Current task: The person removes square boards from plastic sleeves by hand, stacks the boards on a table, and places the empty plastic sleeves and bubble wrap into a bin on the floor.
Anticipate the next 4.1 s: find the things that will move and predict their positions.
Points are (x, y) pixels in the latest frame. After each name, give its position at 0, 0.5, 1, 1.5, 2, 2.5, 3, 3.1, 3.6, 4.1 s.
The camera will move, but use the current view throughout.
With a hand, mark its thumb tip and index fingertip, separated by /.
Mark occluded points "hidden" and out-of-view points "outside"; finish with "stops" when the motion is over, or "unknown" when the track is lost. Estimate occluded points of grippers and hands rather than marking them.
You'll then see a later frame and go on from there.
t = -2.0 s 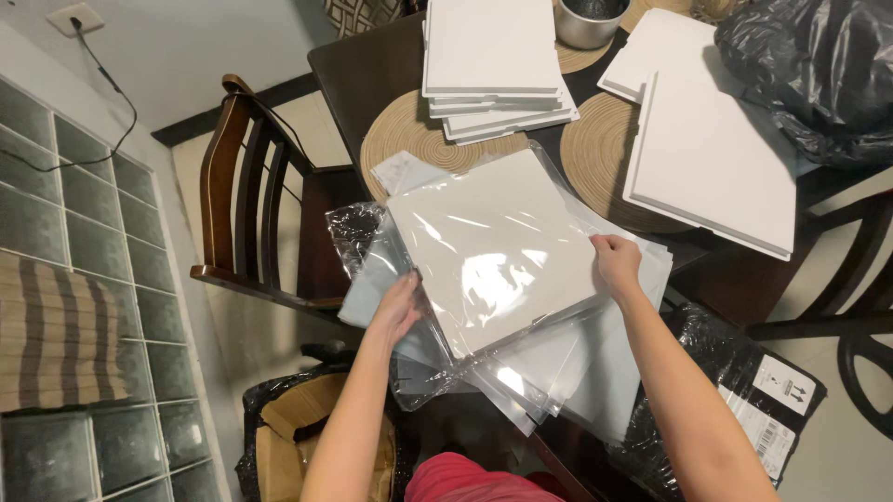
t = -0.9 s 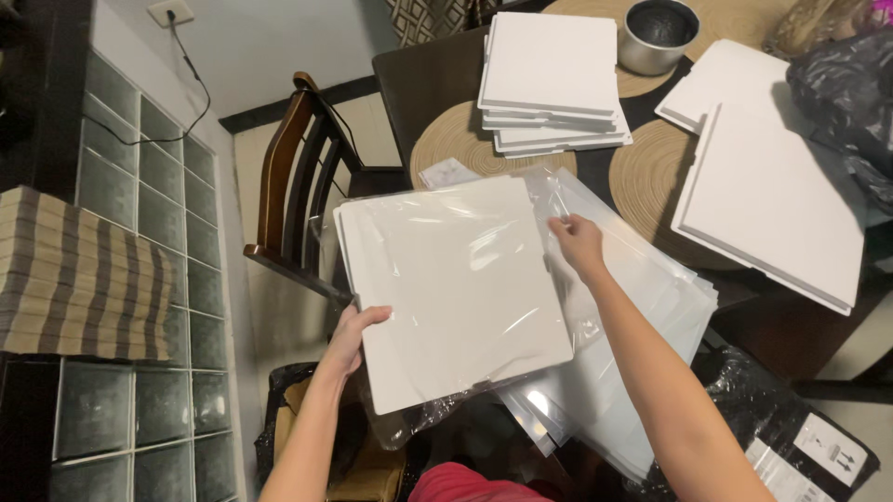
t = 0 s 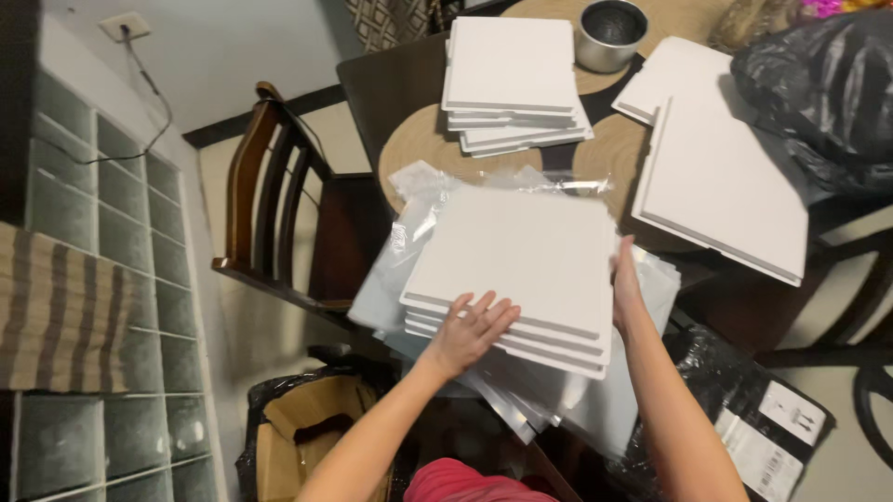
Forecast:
stack of white square boards: (513, 276) (531, 280) (510, 247) (513, 87) (509, 75) (505, 52) stops
clear plastic sleeve: (440, 202) (440, 202) (440, 202) (489, 231) (501, 231) (481, 248) (310, 433) (268, 475) (219, 415) (293, 411)
left hand: (491, 324)/(518, 311) (469, 304)/(425, 271) (452, 273)/(435, 257) (458, 85)/(455, 84) (458, 115)/(418, 102) (489, 297)/(437, 215) (297, 390)/(300, 377) (281, 425)/(279, 399) (230, 489)/(203, 460) (310, 462)/(313, 426)
right hand: (618, 240)/(588, 242) (605, 296)/(607, 263) (604, 235)/(580, 236) (572, 253)/(619, 238) (593, 247)/(604, 248) (510, 250)/(487, 247) (318, 444)/(283, 402) (286, 455)/(250, 435) (287, 415)/(258, 390) (324, 450)/(317, 450)

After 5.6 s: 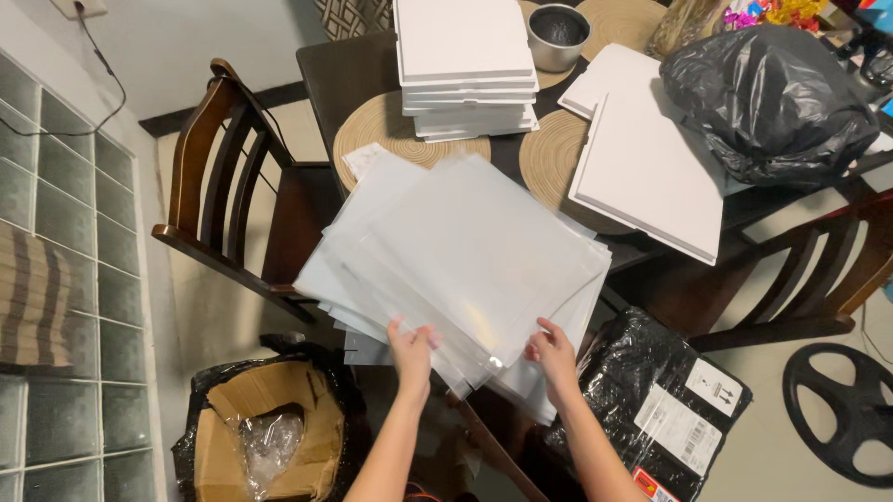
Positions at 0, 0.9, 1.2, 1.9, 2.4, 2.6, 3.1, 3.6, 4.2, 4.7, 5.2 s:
bunch of translucent plastic sheets: (467, 258) (410, 269) (391, 268) (297, 270) (392, 264) (398, 269) (349, 228) (208, 199) (287, 128) (429, 240) (467, 265)
translucent plastic sheet: (481, 251) (438, 262) (446, 266) (498, 225) (659, 122) (620, 135) (519, 263) (504, 249) (465, 279) (489, 296) hidden
left hand: (427, 327)/(401, 315) (367, 302)/(334, 293) (332, 312)/(321, 302) (234, 344)/(223, 339) (335, 313)/(322, 306) (350, 313)/(328, 308) (277, 276)/(266, 271) (183, 291)/(166, 289) (257, 146)/(237, 142) (391, 294)/(370, 290) (421, 319)/(394, 297)
right hand: (533, 339)/(537, 322) (514, 278)/(532, 259) (517, 268)/(533, 258) (574, 231)/(582, 237) (756, 204)/(768, 209) (689, 221)/(701, 230) (594, 290)/(602, 288) (568, 276)/(576, 259) (529, 275)/(549, 250) (577, 321)/(582, 318) (553, 312)/(552, 317)

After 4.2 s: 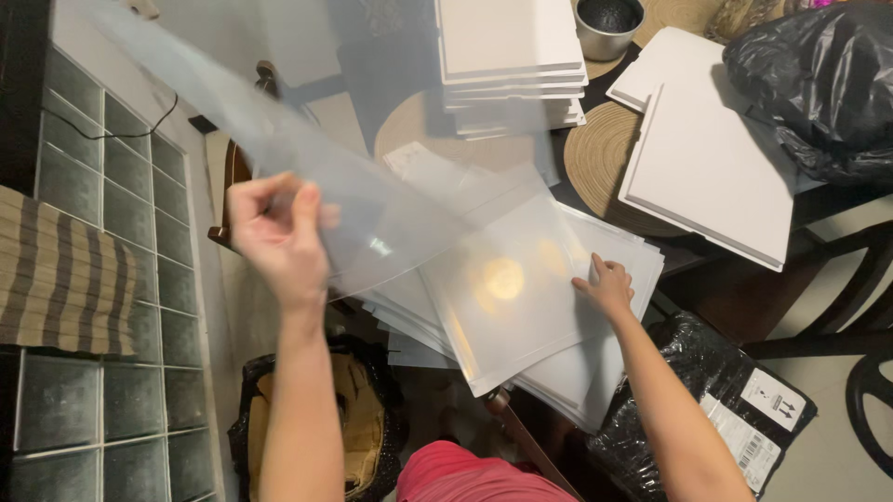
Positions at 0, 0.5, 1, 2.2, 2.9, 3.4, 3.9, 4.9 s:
bunch of translucent plastic sheets: (335, 153) (474, 254) (509, 274) (517, 281) (512, 236) (447, 168) (497, 288) (480, 269)
translucent plastic sheet: (505, 286) (531, 304) hidden hidden hidden hidden hidden hidden
left hand: (310, 182)/(290, 179) (435, 311)/(414, 306) (462, 329)/(435, 306) (438, 264)/(405, 245) (411, 277)/(380, 248) (457, 206)/(485, 196) (335, 337)/(384, 342) (381, 358)/(372, 347)
right hand: (573, 283)/(595, 256) (625, 334)/(630, 330) (600, 325)/(597, 328) (585, 333)/(602, 314) (597, 270)/(606, 241) (528, 260)/(490, 214) (519, 399)/(502, 381) (540, 338)/(559, 308)

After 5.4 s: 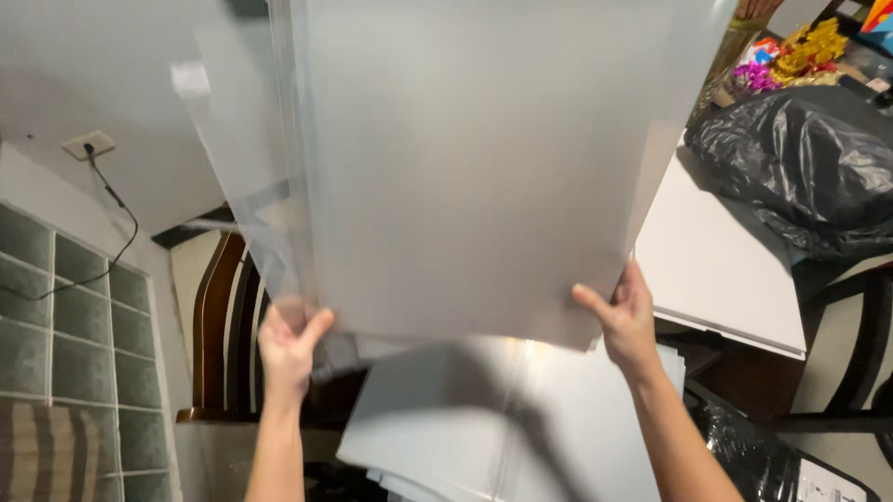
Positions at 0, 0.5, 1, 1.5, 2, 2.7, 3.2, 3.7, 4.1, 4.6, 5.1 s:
bunch of translucent plastic sheets: (467, 167) (474, 256) (442, 400) (386, 374) (531, 367) (408, 418) (408, 414) (394, 247) (463, 131) (470, 149) (470, 149)
left hand: (329, 313)/(314, 302) (340, 375)/(328, 356) outside outside outside/(513, 467) outside outside (337, 395)/(311, 379) (385, 207)/(373, 193) (357, 222)/(359, 221) (371, 395)/(355, 399)
right hand: (574, 290)/(594, 249) (570, 348)/(578, 304) (545, 447)/(554, 403) (516, 425)/(509, 365) (594, 458)/(580, 419) (494, 434)/(500, 408) (486, 438)/(503, 413) (505, 284)/(517, 265) (542, 150)/(560, 143) (567, 189)/(586, 170) (643, 453)/(663, 455)

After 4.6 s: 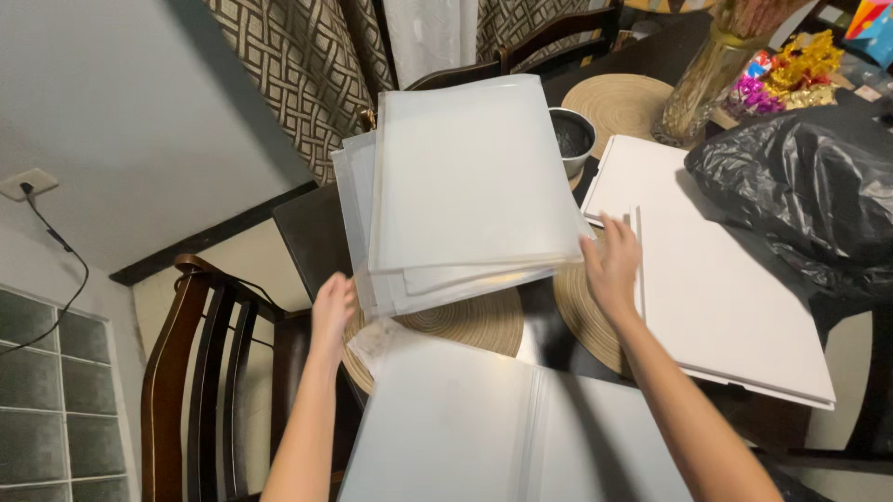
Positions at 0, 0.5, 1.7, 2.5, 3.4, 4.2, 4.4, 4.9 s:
stack of wide creased translucent sheets: (523, 432) outside outside (531, 481) (546, 464) stops
large white square boards: (726, 307) (726, 307) (726, 307) (726, 307) (726, 307) (726, 307) (726, 307) (752, 280)
left hand: (342, 281)/(345, 276) (366, 482)/(348, 483) outside outside outside outside outside (761, 340)/(725, 361)
right hand: (583, 241)/(603, 219) outside outside outside/(671, 481) outside outside outside outside

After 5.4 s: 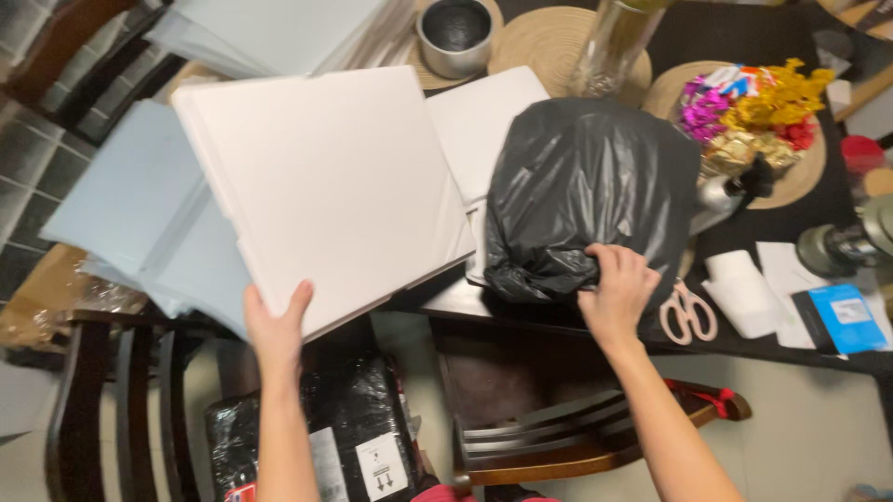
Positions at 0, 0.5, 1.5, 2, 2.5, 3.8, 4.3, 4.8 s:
large white square boards: (324, 195) (245, 238) (263, 225) (263, 225) (263, 225) (197, 232) outside (25, 270)
small white square boards: (481, 125) (481, 125) (471, 132) (423, 143) (103, 263) (352, 239) (358, 237) (353, 247)
white square board: (476, 251) (476, 251) (476, 251) (476, 251) hidden (424, 302) (437, 271) (425, 263)
filled black plastic bag: (589, 198) (605, 194) (604, 176) (591, 180) (555, 215) (546, 223) stops
left hand: (308, 285)/(283, 278) (255, 298)/(214, 313) (485, 187)/(486, 189) (443, 214)/(441, 217) (185, 314)/(183, 310) (232, 307)/(253, 307) (34, 355)/(1, 365) (28, 383)/(28, 375)
right hand: (588, 283)/(591, 249) (580, 282)/(592, 238) (616, 250)/(617, 232) (620, 242)/(620, 218) (502, 286)/(490, 244) (426, 284)/(435, 273) (434, 291)/(459, 271) (368, 302)/(412, 296)

